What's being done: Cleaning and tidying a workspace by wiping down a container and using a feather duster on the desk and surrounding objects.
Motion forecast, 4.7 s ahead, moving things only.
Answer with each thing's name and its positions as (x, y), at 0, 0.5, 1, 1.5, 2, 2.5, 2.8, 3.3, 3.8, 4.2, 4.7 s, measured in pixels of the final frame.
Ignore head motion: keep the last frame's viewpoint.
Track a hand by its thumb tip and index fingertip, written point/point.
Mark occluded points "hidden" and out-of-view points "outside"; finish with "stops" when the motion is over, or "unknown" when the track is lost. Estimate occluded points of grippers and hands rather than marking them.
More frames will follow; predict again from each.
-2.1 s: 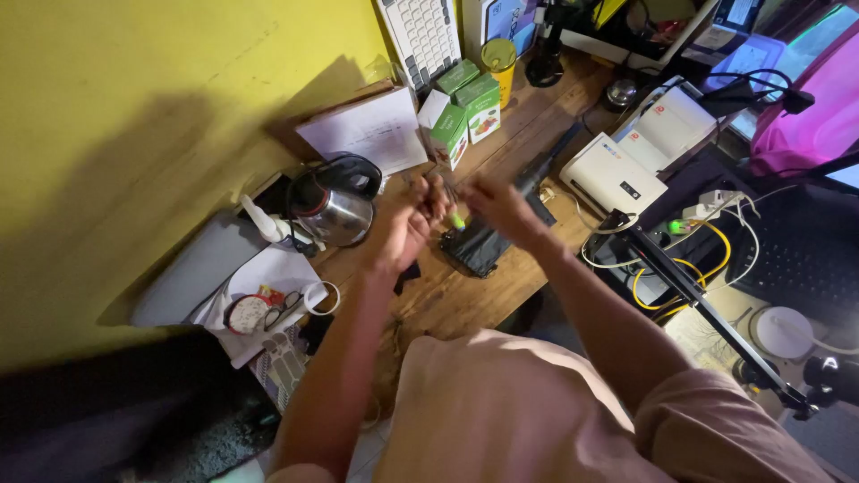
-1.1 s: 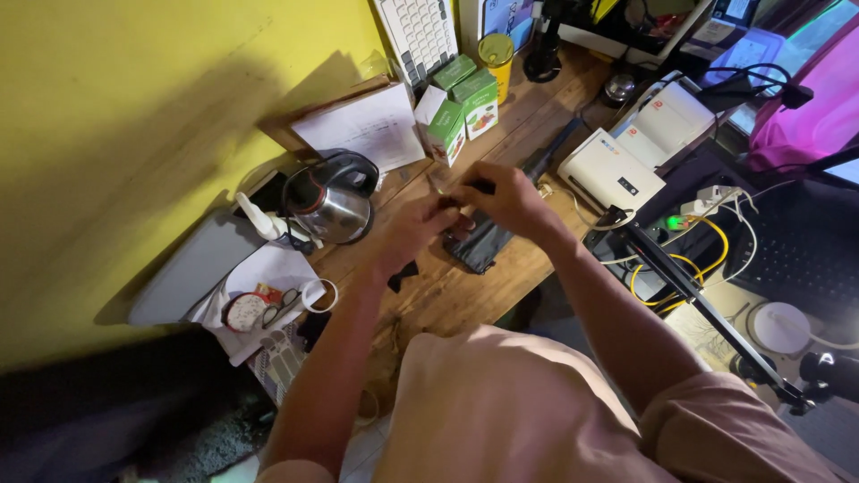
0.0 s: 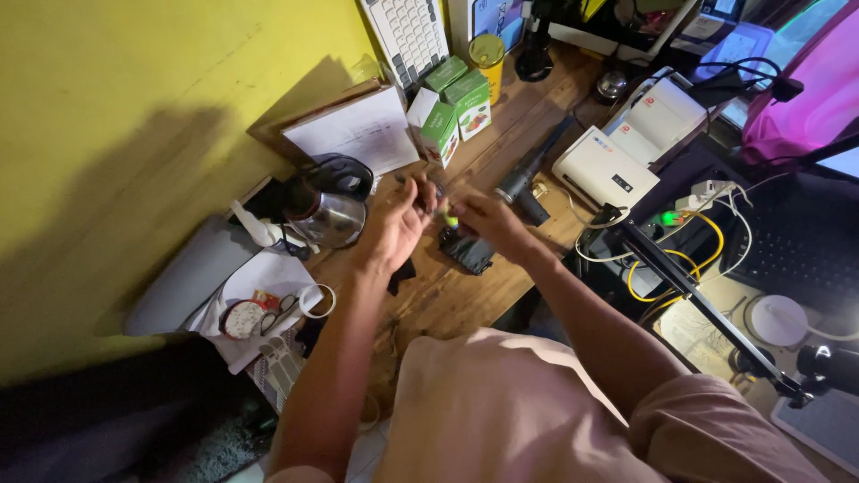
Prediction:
black cable: (429, 199) (438, 217) (441, 202) (419, 194) (446, 227) (445, 227) (440, 224) (447, 223) (449, 208) (446, 207) (456, 210)
left hand: (410, 186)/(427, 188) (431, 202)/(444, 217) (412, 183)/(444, 202) (416, 185)/(426, 175) (441, 200)/(460, 221) (443, 195)/(456, 228) (435, 187)/(447, 224) (435, 189)/(451, 224) (464, 222)/(460, 197) (453, 214)/(453, 198) (453, 215)/(456, 193)
right hand: (458, 208)/(452, 218) (443, 224)/(443, 226) (452, 199)/(446, 208) (437, 248)/(435, 247) (457, 224)/(451, 199) (458, 223)/(452, 217) (450, 224)/(440, 211) (455, 219)/(452, 224) (464, 205)/(460, 202) (464, 204)/(459, 206) (467, 208)/(468, 212)

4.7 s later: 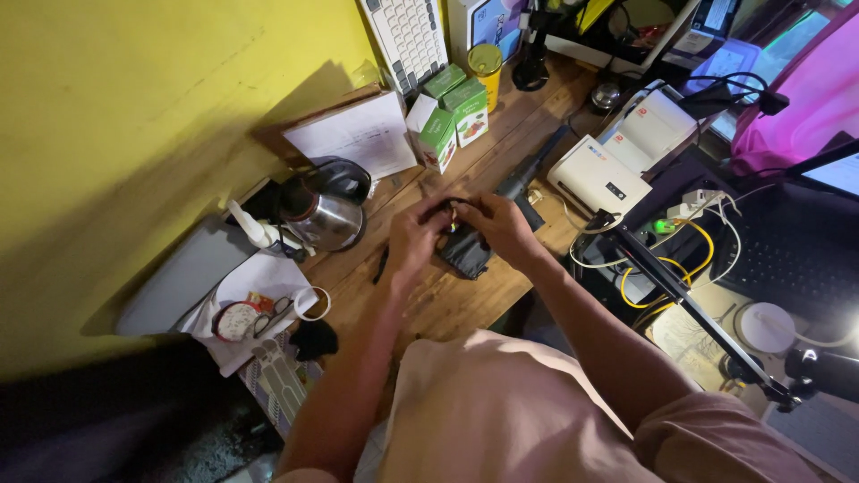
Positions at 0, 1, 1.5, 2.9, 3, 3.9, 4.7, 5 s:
black cable: (450, 211) (458, 215) (455, 215) (453, 257) (454, 255) (465, 255) (517, 264) (520, 269)
left hand: (447, 216)/(451, 194) (450, 221)/(457, 207) (446, 214)/(447, 201) (448, 251)/(451, 242) (448, 250)/(450, 242) (456, 252)/(456, 239) (455, 275)/(461, 264) (468, 272)/(471, 264)
right hand: (461, 209)/(462, 213) (473, 213)/(464, 200) (475, 203)/(467, 195) (473, 255)/(468, 252) (475, 253)/(465, 251) (484, 253)/(474, 239) (521, 249)/(518, 239) (528, 261)/(523, 263)

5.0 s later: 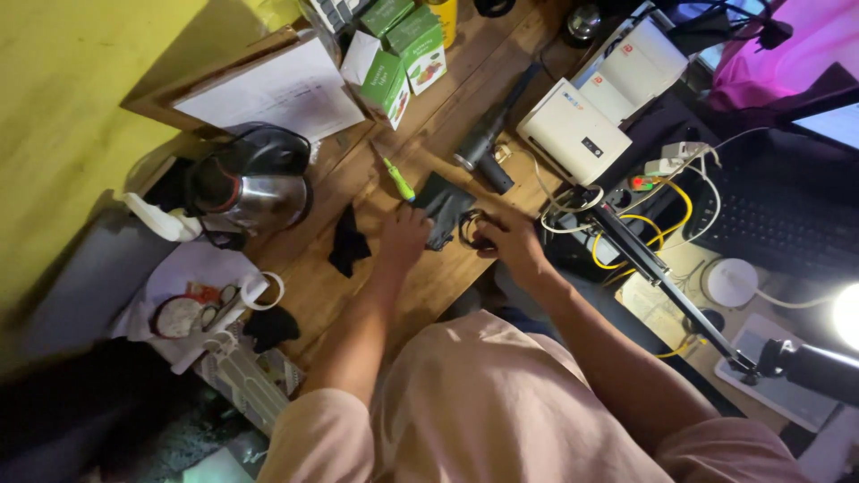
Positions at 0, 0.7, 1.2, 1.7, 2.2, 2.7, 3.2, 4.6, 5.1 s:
black cable: (474, 231) (438, 241) (449, 216) hidden hidden hidden hidden hidden hidden
black drawstring pouch: (440, 208) (429, 196) (429, 199) (441, 212) (442, 202) (438, 181) (429, 181) (373, 148) (355, 214)
left hand: (422, 231)/(425, 222) (418, 185)/(419, 180) (421, 195)/(433, 178) (448, 211)/(452, 189) (454, 211)/(458, 183) (451, 201)/(454, 167) (410, 194)/(414, 153) (239, 208)/(255, 185) (333, 231)/(339, 213)
right hand: (482, 222)/(477, 223) (452, 238)/(440, 228) (455, 206)/(447, 202) (454, 198)/(456, 189) (454, 192)/(450, 188) (450, 196)/(455, 199) (441, 179)/(433, 154) (433, 138)/(415, 136) (272, 171)/(269, 201)

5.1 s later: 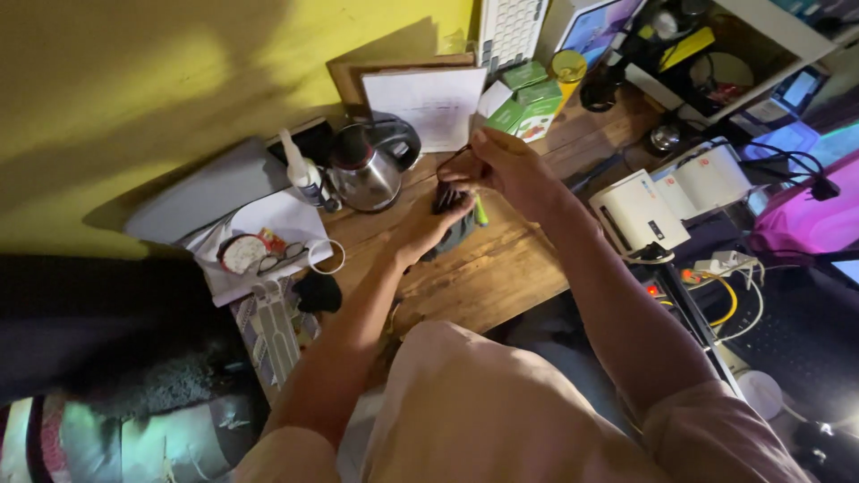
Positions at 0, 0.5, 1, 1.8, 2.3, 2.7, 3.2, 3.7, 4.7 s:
black drawstring pouch: (451, 219) (394, 247) (367, 274) (450, 212) (502, 228) (550, 246) (529, 238) (559, 226) (619, 229)
small black cloth: (426, 233) (426, 233) (429, 242) hidden hidden hidden (536, 244) (608, 203) (703, 176)
left hand: (474, 203)/(473, 196) (366, 215)/(384, 203) (339, 244)/(349, 232) (434, 180)/(458, 187) (501, 191)/(505, 202) (559, 193)/(567, 182) (525, 168)/(554, 171) (554, 183)/(575, 186) (616, 189)/(623, 201)
right hand: (479, 130)/(456, 154) (442, 261)/(432, 250) (434, 264)/(432, 248) (494, 220)/(496, 195) (555, 211)/(537, 217) (588, 205)/(569, 197) (548, 228)/(530, 231) (657, 189)/(625, 175) (699, 169)/(702, 162)

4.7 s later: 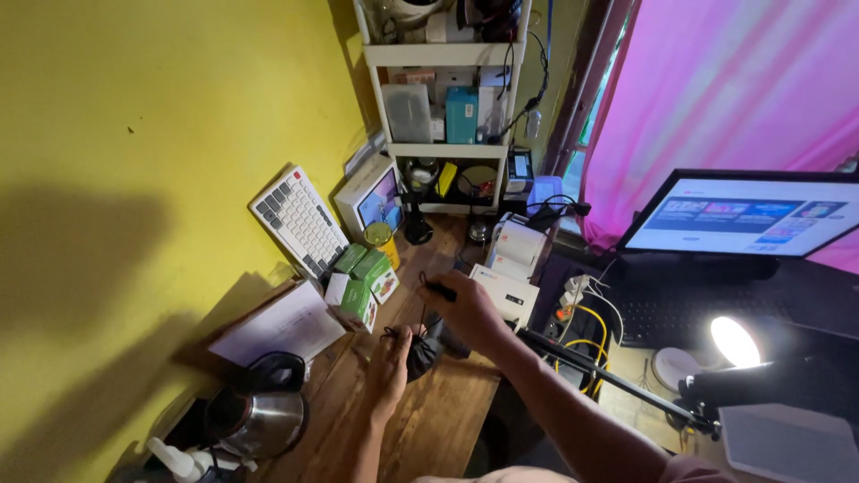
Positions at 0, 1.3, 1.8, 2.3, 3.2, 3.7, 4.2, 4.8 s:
black drawstring pouch: (420, 354) outside hidden hidden hidden hidden hidden hidden
small black cloth: (440, 290) outside hidden hidden (338, 435) (333, 459) (351, 440) (362, 443)
brown board with white papers: (275, 329) (275, 329) (275, 329) (275, 329) (275, 329) (275, 329) (275, 329) (278, 359)
left hand: (403, 329)/(421, 329) (420, 295)/(417, 289) (401, 363)/(399, 362) (387, 385)/(388, 386) (322, 444)/(330, 441) (319, 463)/(320, 459) (336, 442)/(338, 438) (351, 452)/(351, 447)
right hand: (423, 294)/(426, 287) outside unknown

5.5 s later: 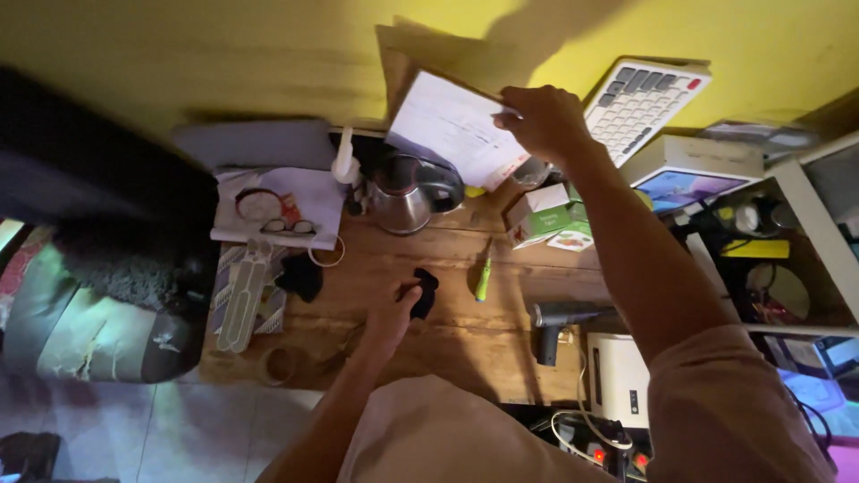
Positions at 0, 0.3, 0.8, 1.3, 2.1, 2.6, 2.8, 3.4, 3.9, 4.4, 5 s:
small black cloth: (423, 293) (426, 289) (432, 287) (423, 291) (401, 285) (373, 273) (381, 260) (372, 285) (306, 241) (328, 275) (371, 282)
brown board with white papers: (454, 129) (455, 137) (453, 149) (456, 144) stops
white folding laptop stand: (243, 298) (243, 298) (243, 298) (243, 298) (243, 298) (243, 298) (243, 298) (234, 256) (269, 241) (347, 251) (382, 284)
left hand: (418, 288)/(419, 285) (420, 284)/(420, 280) (427, 284)/(425, 279) (415, 284)/(413, 277) (393, 283)/(389, 281) (361, 263)/(361, 262) (296, 268)/(285, 257) (254, 285)/(233, 280) (250, 241)/(299, 248) (324, 254)/(360, 280) (354, 266)/(395, 279)
right hand: (493, 117)/(509, 115) (489, 130)/(497, 125) (478, 143)/(482, 133) (484, 161)/(491, 103) (473, 181)/(484, 139) (368, 271)/(367, 258) (385, 253)/(387, 249) (376, 276)/(384, 270) (306, 266)/(312, 252) (331, 324)/(333, 281) (363, 307)/(375, 280)

